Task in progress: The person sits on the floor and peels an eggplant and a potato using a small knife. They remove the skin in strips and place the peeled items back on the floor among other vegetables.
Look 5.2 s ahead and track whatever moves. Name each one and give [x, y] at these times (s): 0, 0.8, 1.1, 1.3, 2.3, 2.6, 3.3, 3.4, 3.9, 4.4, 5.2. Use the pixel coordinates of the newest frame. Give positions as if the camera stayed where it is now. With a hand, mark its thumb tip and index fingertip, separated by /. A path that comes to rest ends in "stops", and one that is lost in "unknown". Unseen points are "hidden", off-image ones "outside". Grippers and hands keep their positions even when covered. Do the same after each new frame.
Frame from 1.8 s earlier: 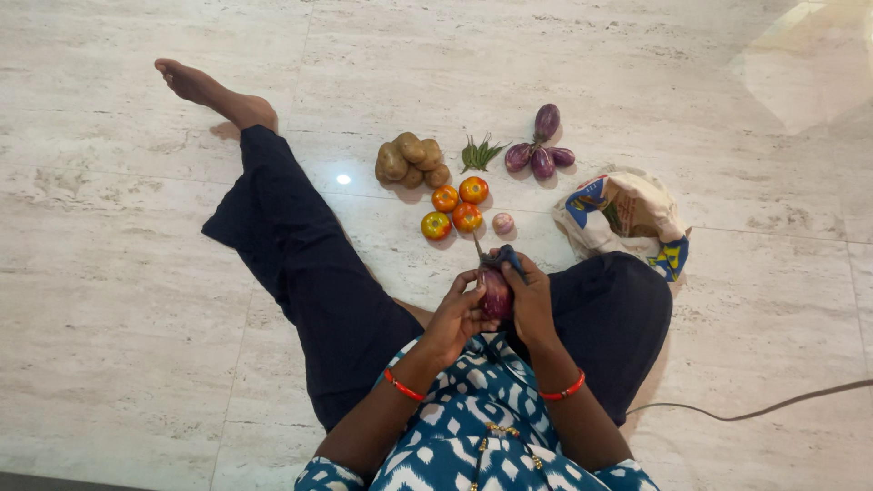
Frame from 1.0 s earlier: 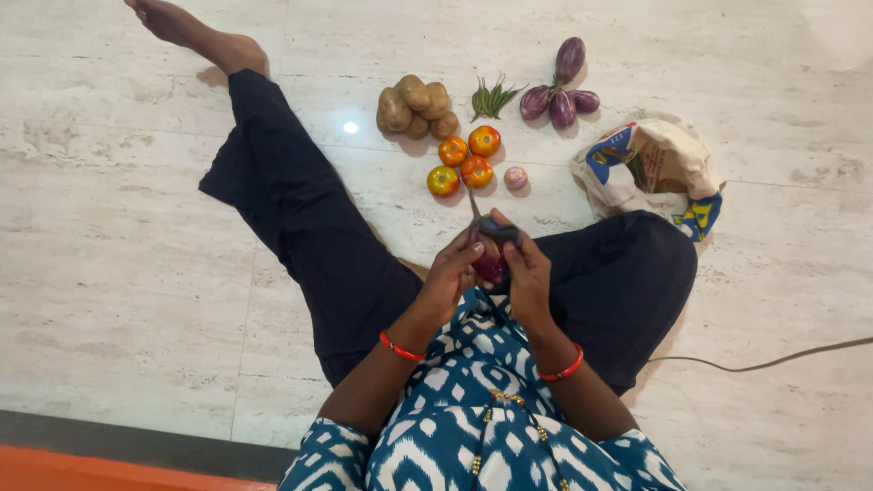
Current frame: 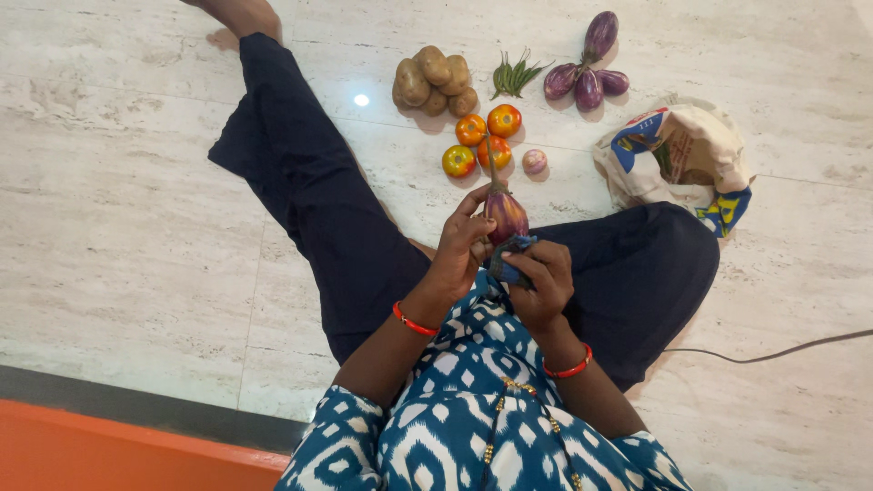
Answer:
purple-orange eggplant with long stem: [505, 215] [512, 200] [520, 200] [515, 211] [520, 228] [504, 219] [509, 224] [509, 223] [508, 239] [504, 232] [515, 234]
small blue cloth: [511, 262] [532, 252] [544, 241] [554, 229] [546, 188] [538, 191] [557, 183] [549, 185] [562, 184] [548, 191] [546, 178]
left hand: [492, 221]/[499, 186] [494, 202]/[495, 179] [494, 199]/[508, 183] [492, 213]/[509, 173] [512, 246]/[522, 198] [506, 239]/[484, 193] [514, 245]/[489, 204] [512, 243]/[488, 199] [479, 216]/[510, 202] [485, 225]/[508, 203] [495, 222]/[513, 205]
right hand: [510, 262]/[510, 255] [524, 246]/[534, 241] [529, 233]/[546, 232] [538, 223]/[552, 221] [551, 205]/[544, 180] [544, 203]/[538, 176] [556, 191]/[557, 165] [548, 195]/[548, 170] [554, 190]/[558, 168] [541, 197]/[546, 177] [539, 189]/[539, 168]

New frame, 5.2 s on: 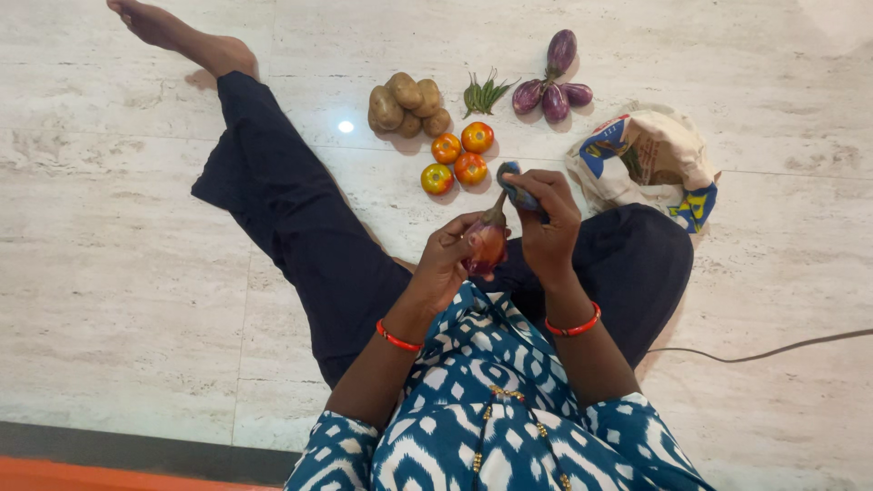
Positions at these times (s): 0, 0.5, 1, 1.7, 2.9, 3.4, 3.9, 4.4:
purple-orange eggplant with long stem: [484, 245] [468, 181] [528, 132] [572, 89] [586, 71] stops
small blue cloth: [517, 188] [496, 206] [571, 178] [547, 179] [557, 172] [577, 167] [633, 191] [751, 238]
cream printed cloth bag: [644, 165] [644, 165] [644, 165] [644, 165] [644, 165] [646, 165] [627, 164] [677, 214]
left hand: [472, 234]/[490, 215] [446, 173]/[460, 169] [531, 123]/[516, 110] [564, 75]/[563, 72] [542, 144]/[540, 139] [601, 127]/[603, 123] [643, 156]/[646, 152] [627, 210]/[645, 193]
right hand: [512, 199]/[509, 179] [508, 221]/[491, 201] [578, 166]/[572, 156] [549, 170]/[541, 160] [563, 152]/[554, 149] [599, 150]/[590, 135] [662, 182]/[662, 168] [766, 222]/[784, 223]

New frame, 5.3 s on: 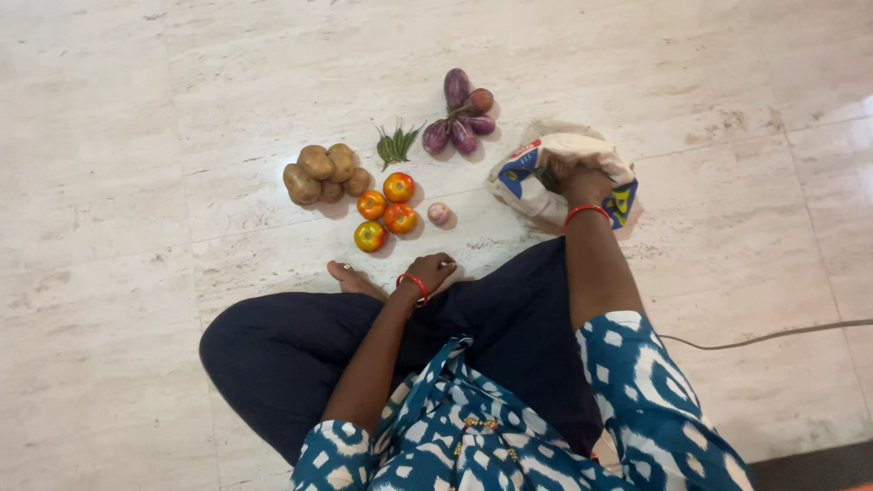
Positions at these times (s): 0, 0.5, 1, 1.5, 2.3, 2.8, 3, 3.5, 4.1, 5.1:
small blue cloth: hidden hidden [458, 257] [443, 261] [426, 263] [423, 243] [418, 234] [373, 259] [384, 246] [389, 243]
brown potato: hidden hidden [424, 229] [352, 246] [371, 241] [373, 248] [382, 244] [378, 256] [386, 252] [362, 235]
left hand: [456, 265]/[452, 264] [427, 236]/[428, 229] [409, 268]/[405, 225] [350, 271]/[363, 238] [359, 246]/[365, 222] [373, 269]/[368, 220] [380, 258]/[379, 221] [388, 264]/[386, 229] [376, 262]/[382, 230] [359, 249]/[349, 216]
right hand: [572, 170]/[579, 173] [549, 180]/[571, 174] [448, 205]/[438, 224] [436, 222]/[422, 229] [417, 237]/[410, 227] [419, 241]/[416, 224] [418, 233]/[419, 218] [376, 269]/[368, 247] [388, 260]/[383, 232] [393, 254]/[397, 224]

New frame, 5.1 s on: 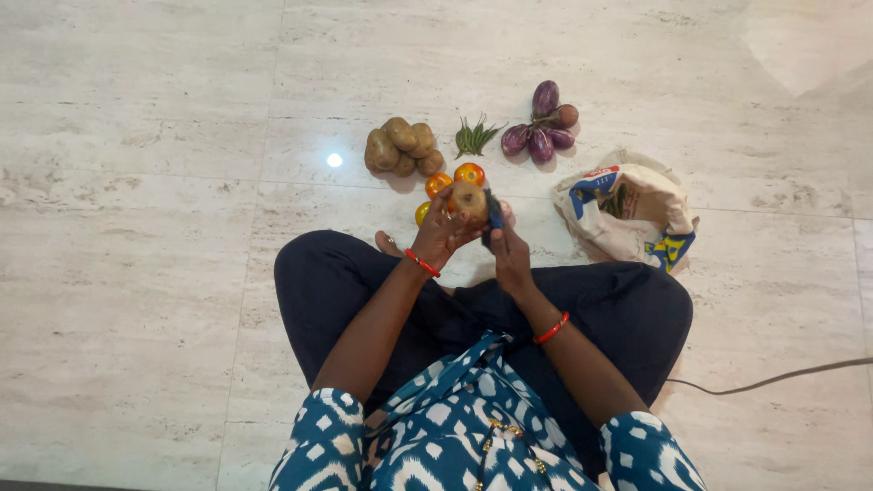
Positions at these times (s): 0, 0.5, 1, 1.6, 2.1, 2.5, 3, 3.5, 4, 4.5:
small blue cloth: [491, 218] [471, 219] [489, 208] [477, 219] [487, 217] [491, 218] [462, 223] [475, 220] [471, 224] [489, 220]
brown potato: [468, 205] [460, 214] [475, 223] [464, 214] [477, 227] [475, 218] [456, 224] [455, 213] [459, 222] [467, 212]
left hand: [465, 214]/[457, 186] [458, 210]/[460, 195] [467, 220]/[467, 208] [455, 213]/[463, 199] [463, 222]/[478, 205] [465, 213]/[471, 201] [460, 218]/[464, 203] [454, 211]/[454, 195] [470, 222]/[470, 203] [457, 209]/[460, 198]
right hand: [495, 228]/[500, 204] [471, 238]/[472, 207] [497, 220]/[490, 201] [473, 243]/[476, 210] [467, 246]/[486, 202] [468, 239]/[500, 197] [465, 247]/[467, 212] [477, 239]/[479, 203] [478, 234]/[473, 209] [491, 223]/[483, 211]

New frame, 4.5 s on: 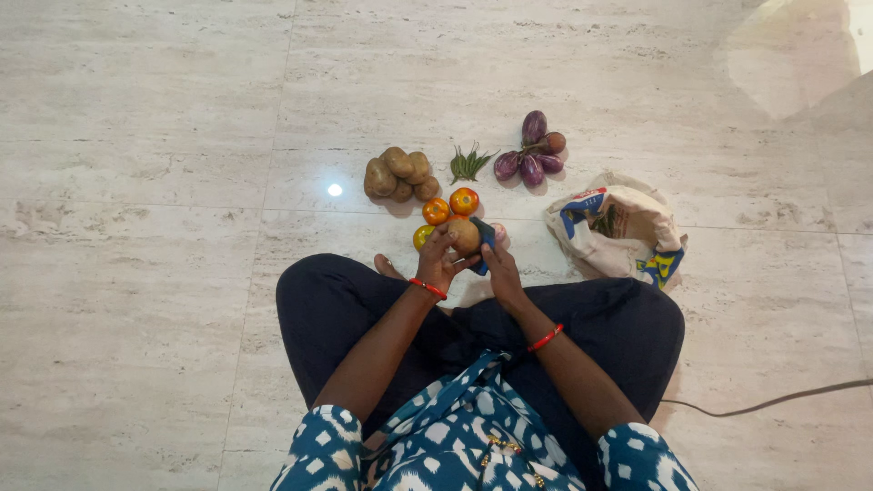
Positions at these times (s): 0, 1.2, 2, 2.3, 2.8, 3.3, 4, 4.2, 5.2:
small blue cloth: [484, 244] [476, 236] [477, 228] [482, 231] [478, 235] [482, 238] [464, 237] [465, 235] [458, 252]
left hand: [453, 233]/[456, 223] [449, 225]/[444, 216] [467, 240]/[466, 227] [468, 238]/[464, 223] [462, 235]/[457, 222] [476, 251]/[478, 231] [452, 230]/[460, 224] [460, 236]/[465, 226] [463, 250]/[459, 224]
right hand: [486, 247]/[478, 236] [476, 247]/[479, 228] [483, 238]/[476, 221] [481, 241]/[479, 220] [473, 253]/[483, 221] [476, 248]/[478, 223] [477, 259]/[466, 226] [482, 251]/[468, 222] [470, 262]/[454, 244]

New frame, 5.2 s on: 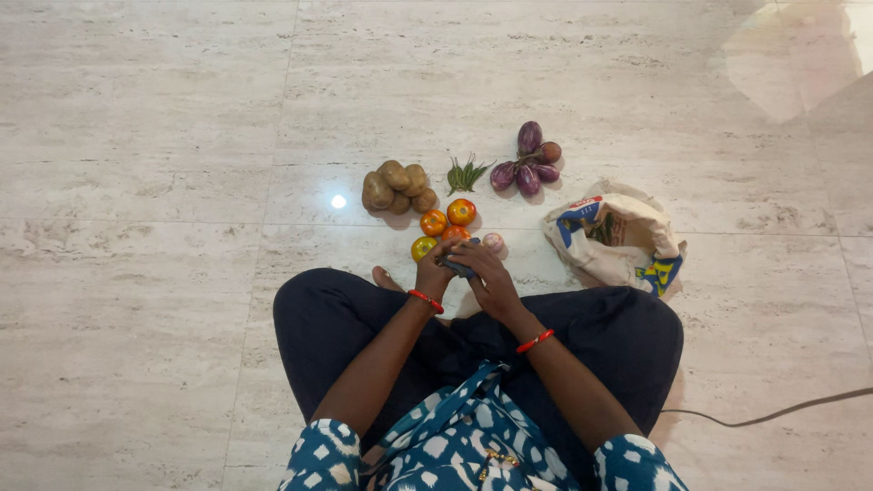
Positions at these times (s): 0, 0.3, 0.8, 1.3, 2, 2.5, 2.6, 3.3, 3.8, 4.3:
small blue cloth: [457, 266] [480, 251] [483, 247] [494, 246] [463, 252] [462, 248] [456, 256] [478, 245] [451, 270] [462, 266]
brown potato: [466, 260] [470, 262] [464, 249] [476, 252] [459, 266] [446, 249] [444, 248] [466, 263] [445, 276] [444, 260]
left hand: [463, 262]/[458, 237] [470, 271]/[462, 233] [448, 251]/[453, 232] [475, 267]/[467, 238] [466, 267]/[467, 245] [443, 246]/[440, 239] [438, 249]/[433, 241] [463, 269]/[451, 248] [448, 266]/[449, 256] [438, 265]/[433, 247]
right hand: [469, 276]/[452, 258] [479, 255]/[471, 244] [476, 257]/[475, 241] [495, 247]/[488, 238] [471, 264]/[464, 244] [470, 271]/[468, 244] [463, 276]/[459, 248] [488, 258]/[479, 247] [461, 287]/[455, 261] [466, 281]/[467, 261]

